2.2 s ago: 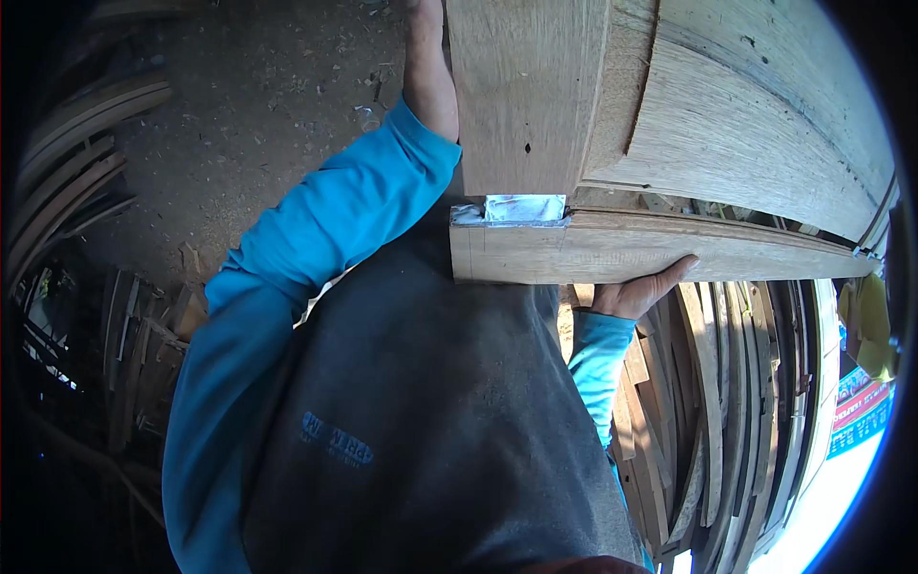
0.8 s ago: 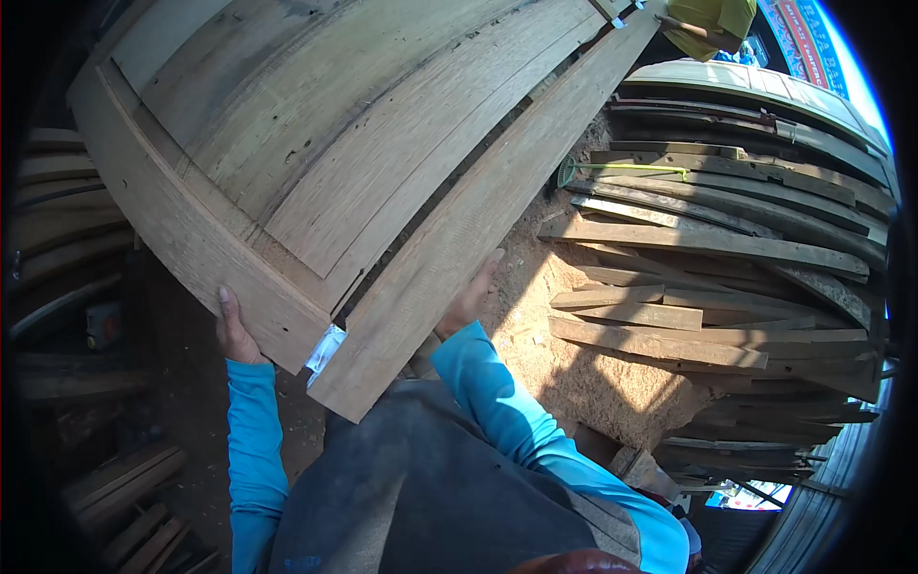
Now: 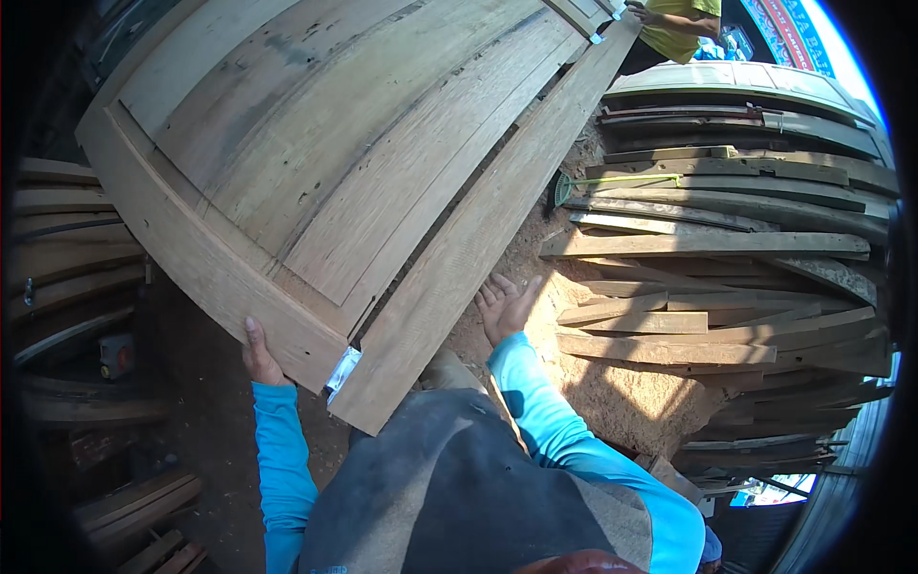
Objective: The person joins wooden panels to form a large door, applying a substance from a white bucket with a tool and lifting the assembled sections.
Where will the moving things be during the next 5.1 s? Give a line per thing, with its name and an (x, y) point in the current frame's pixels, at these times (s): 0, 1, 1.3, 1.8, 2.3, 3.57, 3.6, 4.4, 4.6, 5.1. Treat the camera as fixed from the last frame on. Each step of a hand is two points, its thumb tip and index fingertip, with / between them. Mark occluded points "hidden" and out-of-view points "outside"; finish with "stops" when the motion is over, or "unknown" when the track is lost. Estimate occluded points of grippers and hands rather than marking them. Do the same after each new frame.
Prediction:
large wooden panel door: (351, 122) (363, 108) (367, 110) (363, 104) (359, 111) (367, 88) (366, 88) (354, 157) (363, 146) (357, 73)
long wooden door stile: (495, 208) (486, 206) (490, 206) (492, 202) (489, 205) (495, 190) (495, 190) (495, 190) (483, 190) (500, 173)
left hand: (246, 322)/(257, 309) (244, 323)/(248, 308) (245, 324)/(250, 308) (248, 326)/(255, 310) (250, 323)/(254, 308) (252, 318)/(253, 304) (254, 318)/(254, 304) (255, 314)/(254, 301) (255, 309)/(256, 294) (266, 342)/(281, 321)
right hand: (540, 278)/(493, 274) (518, 269)/(484, 282) (512, 260)/(477, 272) (536, 260)/(499, 268) (546, 247)/(497, 243) (569, 257)/(527, 258) (576, 265)/(534, 263) (569, 265)/(529, 253) (517, 210)/(490, 189) (461, 328)/(459, 331)

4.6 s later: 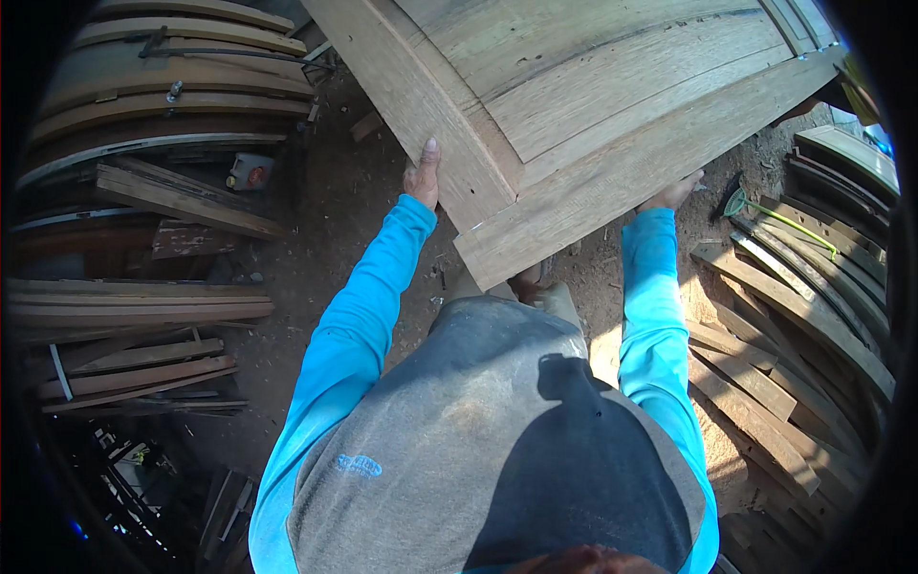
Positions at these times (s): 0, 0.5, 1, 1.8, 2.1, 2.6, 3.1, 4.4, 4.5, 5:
large wooden panel door: (574, 57) (577, 1) stops
long wooden door stile: (674, 141) (705, 122) stops
hammer with wooden handle: hidden (294, 168) (294, 168) (294, 168) (294, 168) (293, 194) (368, 235) (763, 228) (790, 208) (841, 161)
left hand: (430, 141)/(431, 138) (424, 179)/(443, 175) (329, 311)/(332, 318) (282, 257)/(277, 259) (263, 264)/(263, 267) (267, 271)/(266, 270) (282, 268)/(281, 266) (399, 146)/(405, 143) (386, 149)/(389, 149) (376, 152)/(371, 161)
right hand: (701, 167)/(682, 140) (603, 264)/(598, 269) (492, 280)/(506, 282) (319, 165)/(322, 160) (297, 174)/(291, 176) (302, 202)/(307, 197) (359, 248)/(379, 250) (764, 225)/(756, 222) (791, 202)/(781, 199) (841, 154)/(832, 147)

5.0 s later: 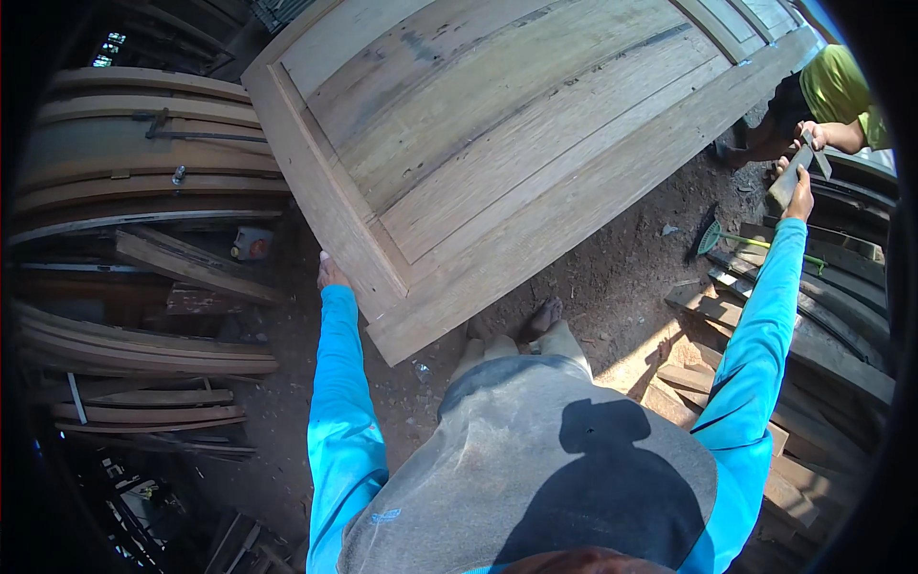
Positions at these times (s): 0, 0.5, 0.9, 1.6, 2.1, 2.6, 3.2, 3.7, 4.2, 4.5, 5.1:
large wooden panel door: (480, 100) (480, 100) (474, 95) (472, 87) (478, 84) (496, 74) (489, 71) (492, 67) (491, 62) (507, 64) (497, 65)
long wooden door stile: (631, 172) (631, 172) (631, 172) (631, 172) (614, 183) (643, 187) (625, 194) (621, 201) (621, 206) (616, 206) (609, 207)
left hand: (318, 256)/(322, 259) (322, 248)/(327, 248) (337, 244)/(333, 237) (338, 242)/(333, 232) (339, 245)/(332, 232) (354, 251)/(332, 228) (319, 196)/(310, 186) (321, 202)/(314, 189) (324, 206)/(315, 190) unknown
right hand: (794, 159)/(783, 153) (611, 307)/(615, 312) (590, 373)/(591, 380) (541, 333)/(543, 329) (505, 302)/(500, 295) (507, 311)/(508, 302) (494, 322)/(495, 313) (493, 324)/(492, 311) (498, 327)/(500, 315) stops

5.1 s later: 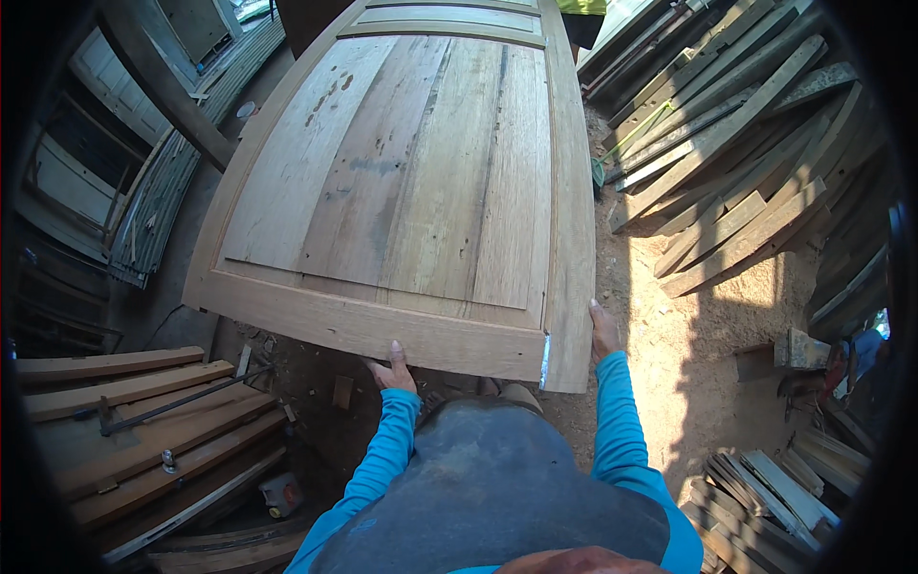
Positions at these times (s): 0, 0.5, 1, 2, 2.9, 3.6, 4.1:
large wooden panel door: (419, 155) (436, 200) (425, 205) (428, 169) (411, 194) (410, 234) (423, 246)
long wooden door stile: (572, 179) (574, 249) (570, 259) (569, 219) (571, 206) (574, 242) (572, 269)
left hand: (396, 343)/(361, 345) (389, 344)/(360, 343) (335, 345)/(337, 341) (331, 327)/(342, 345) (337, 334)/(342, 339) (333, 336)/(339, 338) (329, 337)/(333, 342)
right hand: (594, 302)/(582, 300) (591, 300)/(579, 298) (637, 299)/(613, 305) (600, 299)/(571, 298) (597, 294)/(576, 298) stops

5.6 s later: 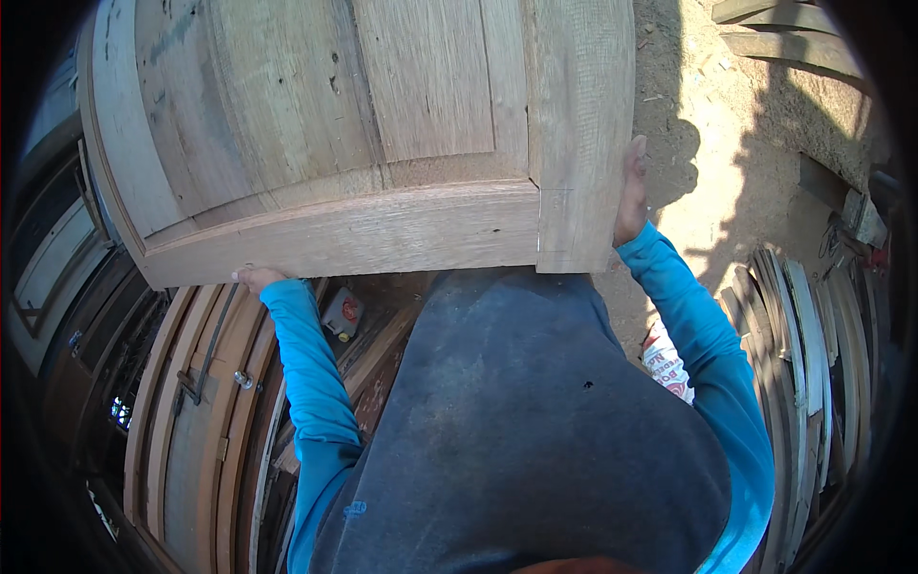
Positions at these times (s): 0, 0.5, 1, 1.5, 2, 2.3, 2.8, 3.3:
large wooden panel door: (330, 86) (322, 81) (300, 85) (323, 110) (370, 67) (369, 109) (338, 98) (348, 53)
long wooden door stile: (585, 79) (580, 72) (583, 33) (578, 8) outside outside outside outside
left hand: (232, 272)/(255, 253) (230, 264)/(249, 246) (227, 252)/(252, 236) (237, 247)/(264, 236) (240, 252)/(265, 243) (243, 254)/(270, 243) (247, 258)/(278, 246) (254, 260)/(281, 238)
right hand: (647, 136)/(580, 122) (637, 132)/(577, 118) (636, 122)/(571, 101) (637, 119)/(579, 96) (685, 124)/(612, 98) (637, 111)/(588, 78) (628, 110)/(576, 89) (625, 109)/(571, 94)

